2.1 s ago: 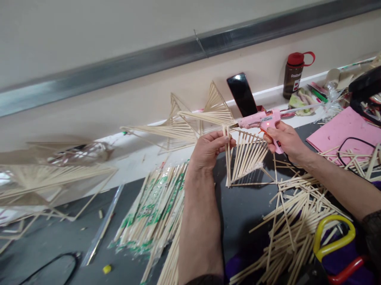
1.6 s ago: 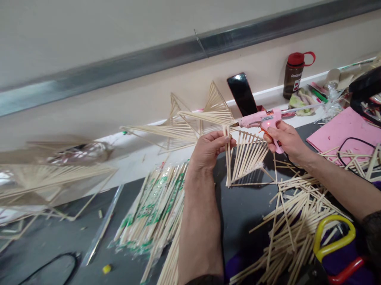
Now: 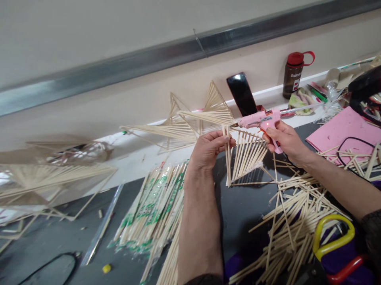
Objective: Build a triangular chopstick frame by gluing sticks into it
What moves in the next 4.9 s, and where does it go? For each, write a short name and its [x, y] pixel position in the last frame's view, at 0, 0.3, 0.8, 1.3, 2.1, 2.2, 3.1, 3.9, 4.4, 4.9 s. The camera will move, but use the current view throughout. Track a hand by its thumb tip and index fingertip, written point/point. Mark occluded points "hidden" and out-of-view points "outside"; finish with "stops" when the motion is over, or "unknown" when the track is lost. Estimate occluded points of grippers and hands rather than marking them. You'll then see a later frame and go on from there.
pink hot glue gun: [267, 121] [267, 121] [266, 121] [266, 121] [267, 122] [267, 122] [267, 121] [337, 83] [377, 127] [363, 136]
right hand: [263, 127]/[266, 132] [264, 129]/[267, 133] [263, 130]/[267, 133] [262, 129]/[266, 135] [262, 128]/[267, 134] [262, 128]/[267, 134] [262, 128]/[268, 134] [326, 88]/[319, 97] [368, 131]/[368, 133] [365, 135]/[371, 129]

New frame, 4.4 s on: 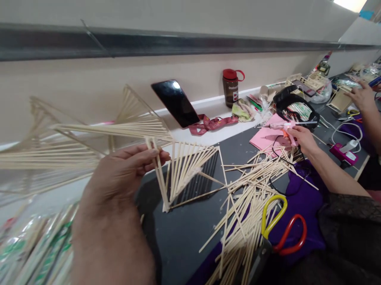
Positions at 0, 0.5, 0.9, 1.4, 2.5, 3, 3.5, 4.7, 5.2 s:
pink hot glue gun: [288, 127] [284, 135] [279, 137] stops
single wooden chopstick: [161, 175] [157, 179] [157, 178] [156, 180] [154, 183] [158, 179] stops
left hand: [166, 155]/[160, 154] [161, 155]/[159, 156] [160, 154]/[160, 156] [159, 154]/[161, 155] stops
right hand: [285, 131]/[286, 132] [285, 134]/[288, 129] [195, 138]/[191, 144] [159, 139]/[153, 143] [152, 143]/[154, 147] [155, 139]/[155, 148] [153, 140]/[153, 148] [151, 140]/[153, 147] [161, 142]/[157, 145]

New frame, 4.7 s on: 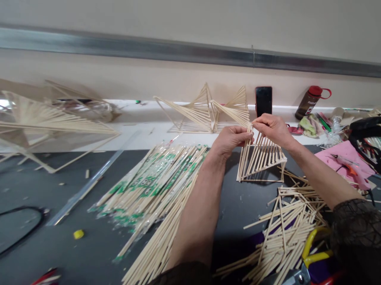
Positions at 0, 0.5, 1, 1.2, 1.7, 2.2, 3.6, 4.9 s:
left hand: [258, 135]/[252, 138] [257, 135]/[252, 138] [257, 135]/[253, 137] [258, 135]/[253, 138] [258, 135]/[252, 137] [256, 136]/[252, 136] [251, 170]/[250, 166] [250, 172]/[248, 168]
right hand: [254, 125]/[251, 130] [256, 128]/[252, 130] [255, 127]/[252, 129] [255, 127]/[251, 129] [266, 125]/[259, 121] [264, 128]/[257, 127] [252, 192]/[255, 196] [269, 128]/[267, 129]

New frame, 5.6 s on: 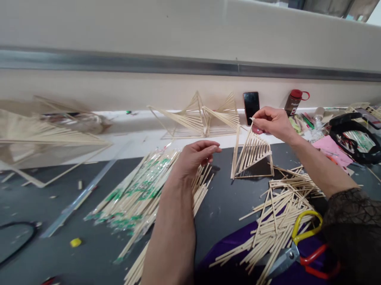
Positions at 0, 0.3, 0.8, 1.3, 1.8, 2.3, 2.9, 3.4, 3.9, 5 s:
single wooden chopstick: [243, 148] [236, 167] [249, 175] [256, 186] [260, 186] [257, 183] [253, 170] [248, 153] [249, 156] [256, 166]
left hand: [222, 147]/[220, 146] [245, 150]/[243, 145] [259, 159]/[254, 163] [268, 162]/[258, 166] [269, 159]/[270, 164] [261, 152]/[263, 155] [257, 148]/[255, 148] [231, 128]/[230, 134] [233, 130]/[233, 136] [261, 152]/[252, 148]
right hand: [253, 121]/[254, 123] [252, 134]/[252, 138] [262, 146]/[256, 151] [267, 147]/[262, 153] [267, 142]/[265, 146] [277, 131]/[276, 134] [321, 134]/[312, 132] [283, 153]/[282, 160] [271, 175]/[271, 181] [336, 159]/[340, 163]

